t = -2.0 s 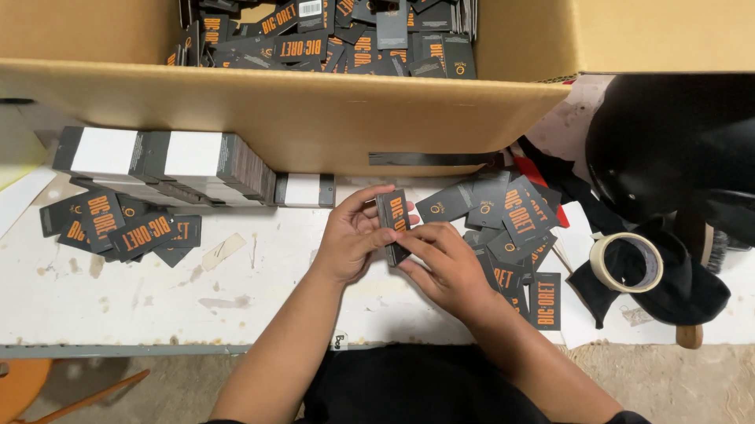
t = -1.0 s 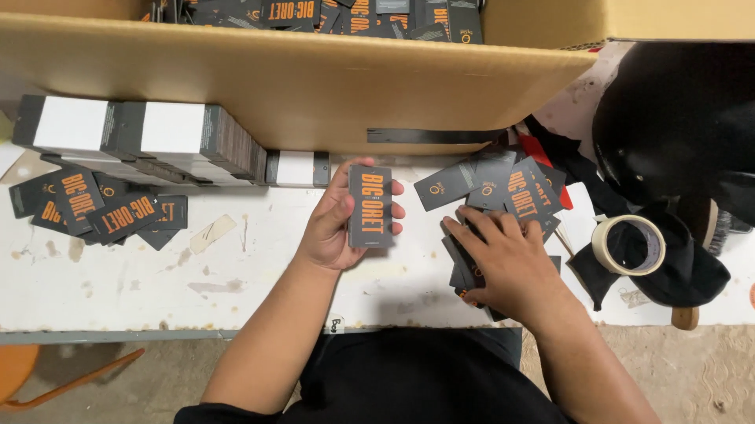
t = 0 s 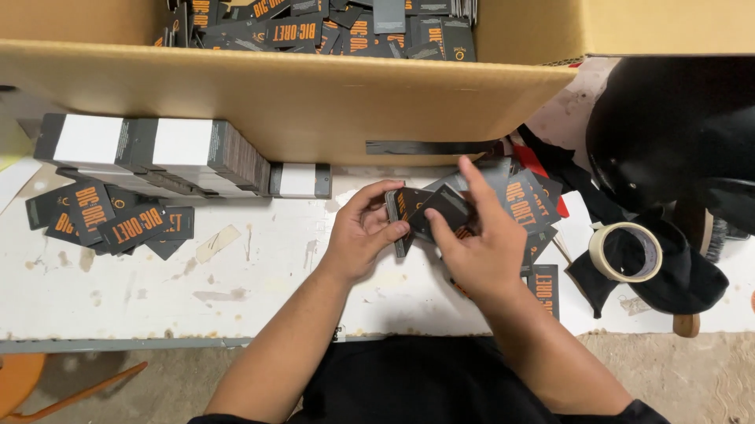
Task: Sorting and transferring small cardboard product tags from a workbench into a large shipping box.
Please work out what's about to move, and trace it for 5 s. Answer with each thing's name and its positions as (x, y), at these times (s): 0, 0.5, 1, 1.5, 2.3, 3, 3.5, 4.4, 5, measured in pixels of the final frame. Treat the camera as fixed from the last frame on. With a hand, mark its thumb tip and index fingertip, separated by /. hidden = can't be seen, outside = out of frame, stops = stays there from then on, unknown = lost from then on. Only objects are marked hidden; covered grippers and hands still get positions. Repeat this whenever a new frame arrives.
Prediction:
stack of black and orange tags: (396, 220) (394, 215) (377, 217) (390, 233) (370, 224) (393, 226) (391, 221) (383, 210) (394, 221)
black tag with orange print: (442, 212) (431, 213) (394, 223) (395, 232) (372, 223) hidden hidden hidden hidden
black tag with orange print: (441, 188) (441, 188) (441, 188) (441, 188) (433, 193) (397, 221) (395, 218) (386, 207) (397, 219)
black tag with orange print: hidden hidden hidden hidden hidden hidden hidden (457, 236) (438, 226)
left hand: (406, 227)/(398, 184) (395, 219)/(395, 174) (372, 214)/(376, 175) (379, 233)/(385, 193) (351, 218)/(363, 180) (389, 227)/(389, 184) (383, 214)/(387, 183) (373, 206)/(373, 169) (391, 229)/(387, 183)
right hand: (432, 209)/(469, 155) (437, 203)/(427, 170) (395, 257)/(384, 253) (390, 271)/(392, 251) (441, 197)/(442, 200) (410, 215)/(417, 213) (391, 260)/(401, 240) (451, 270)/(451, 225) (429, 249)/(445, 205)

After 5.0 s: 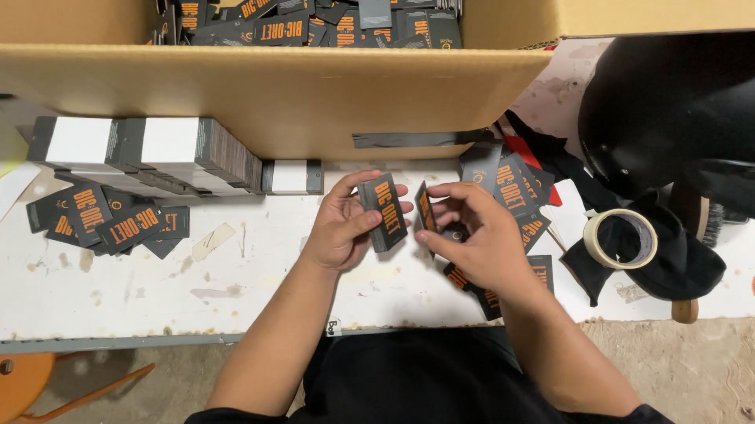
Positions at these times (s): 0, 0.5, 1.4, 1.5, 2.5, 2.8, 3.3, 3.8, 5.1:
black tag with orange print: (426, 216) (388, 213) (387, 210) (387, 211) (386, 211) (385, 212) (391, 211) (393, 210) (389, 220)
rounded black tag with orange lettering: hidden hidden (462, 215) (460, 215) (446, 195) (438, 198) (535, 129) (504, 124) (504, 124)
right hand: (418, 238)/(432, 194) (388, 262)/(387, 208) (463, 254)/(444, 212) (464, 252)/(443, 213) (461, 200)/(477, 161) (452, 199)/(466, 165) (545, 154)/(552, 125) (485, 214)/(498, 175) (509, 184)/(520, 149)

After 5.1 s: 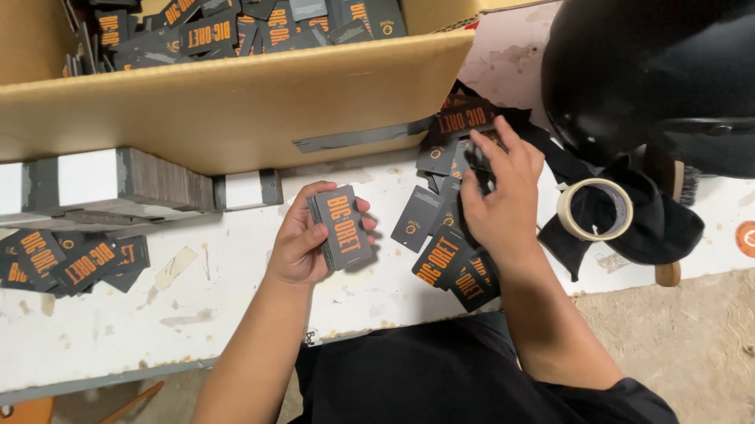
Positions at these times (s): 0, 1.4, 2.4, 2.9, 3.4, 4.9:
stack of black and orange tags: (341, 227) (336, 238) (359, 246) (339, 216) (351, 225) (344, 217)
black tag with orange print: (479, 168) (342, 233) (345, 219) (347, 213) (357, 222) (351, 215)
rounded black tag with orange lettering: hidden hidden hidden (459, 221) (454, 186) (493, 97)
left hand: (327, 231)/(333, 187) (325, 247)/(344, 190) (370, 244)/(360, 180) (337, 204)/(332, 182) (352, 217)/(347, 190) (343, 209)/(335, 183)
right hand: (471, 170)/(475, 133) (349, 278)/(348, 283) (357, 270)/(342, 203) (449, 277)/(473, 199) (415, 261)/(431, 199) (427, 251)/(452, 212)

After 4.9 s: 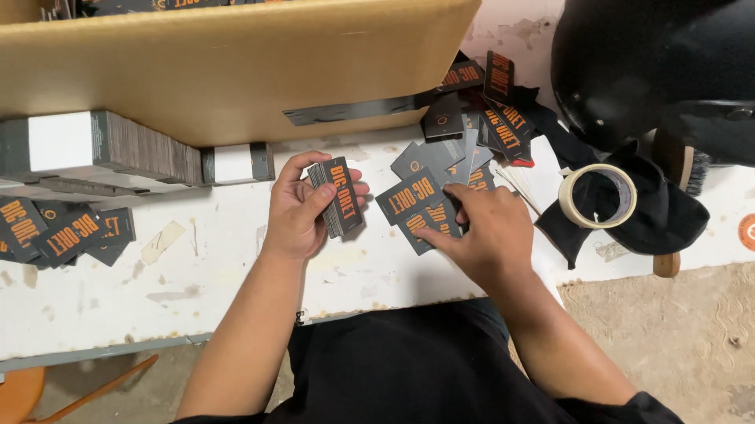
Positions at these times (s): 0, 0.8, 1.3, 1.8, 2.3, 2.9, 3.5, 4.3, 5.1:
stack of black and orange tags: (336, 197) (340, 203) (341, 201) (342, 202) (339, 196) (353, 211) (361, 237) (317, 237) (342, 217)
black tag with orange print: hidden hidden hidden (414, 191) (455, 157) (360, 205) (345, 217) (325, 231) (347, 213)
left hand: (335, 188)/(327, 160) (336, 196)/(333, 169) (341, 196)/(335, 165) (340, 194)/(333, 163) (325, 190)/(323, 151) (362, 213)/(352, 172) (372, 235)/(357, 185) (327, 233)/(320, 202) (343, 217)/(345, 184)
right hand: (422, 235)/(449, 194) (493, 69)/(467, 84) (416, 232)/(441, 196) (447, 195)/(443, 168) (484, 173)/(479, 151) (375, 219)/(368, 202) (345, 283)/(342, 202) (386, 206)/(372, 180) (541, 284)/(533, 271)

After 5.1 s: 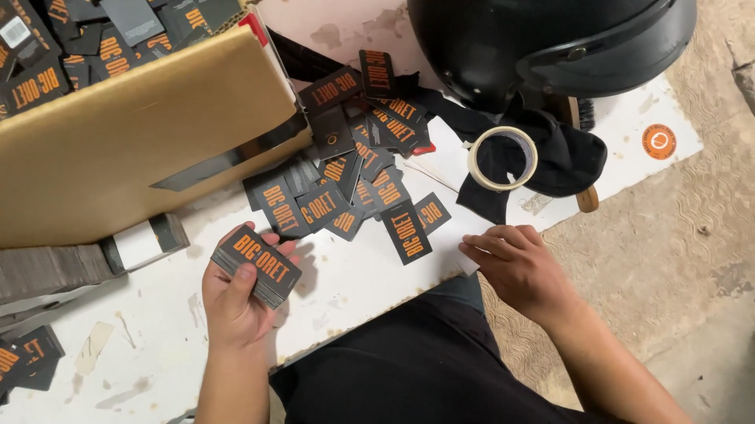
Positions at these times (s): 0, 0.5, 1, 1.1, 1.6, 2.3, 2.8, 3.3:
stack of black and orange tags: (256, 264) (251, 265) (168, 295) (131, 310) (229, 303) (241, 324) (253, 341) (242, 334)
black tag with orange print: (261, 258) (257, 259) (171, 286) (133, 301) hidden hidden hidden hidden
white paper strip: (462, 236) (439, 178) (272, 283) (253, 287) hidden hidden hidden hidden
left hand: (253, 266)/(252, 229) (250, 268)/(245, 228) (164, 298)/(142, 264) (118, 313)/(100, 284) (245, 303)/(199, 253) (259, 303)/(251, 267) (268, 309)/(262, 284) (281, 365)/(271, 315)
right hand: (476, 259)/(464, 249) (463, 189)/(458, 191) (305, 261)/(304, 262) (290, 296)/(282, 299) (258, 356)/(173, 302) (249, 361)/(181, 296) (260, 366)/(183, 345) (248, 386)/(196, 314)

